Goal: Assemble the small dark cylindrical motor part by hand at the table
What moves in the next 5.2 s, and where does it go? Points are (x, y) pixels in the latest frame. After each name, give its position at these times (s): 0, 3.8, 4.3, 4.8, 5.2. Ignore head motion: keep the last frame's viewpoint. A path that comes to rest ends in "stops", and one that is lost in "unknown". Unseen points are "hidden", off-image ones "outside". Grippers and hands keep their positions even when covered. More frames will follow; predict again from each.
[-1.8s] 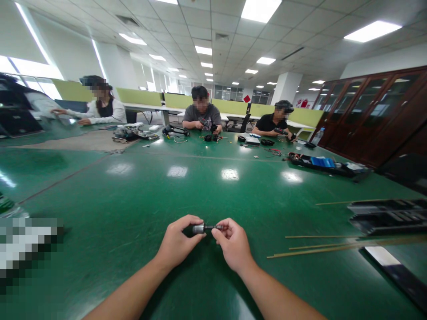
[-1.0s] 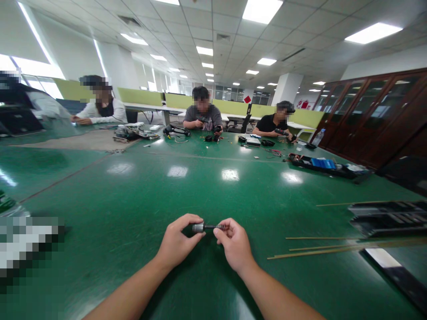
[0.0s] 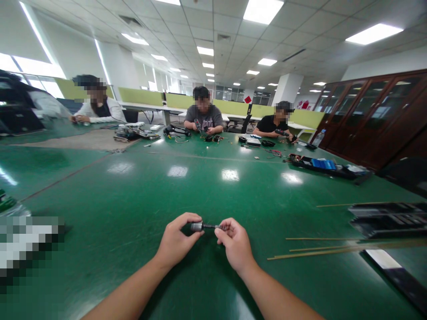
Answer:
small dark cylindrical motor part with silver collar: (200, 227) (21, 305) (68, 273) (116, 241) (199, 238)

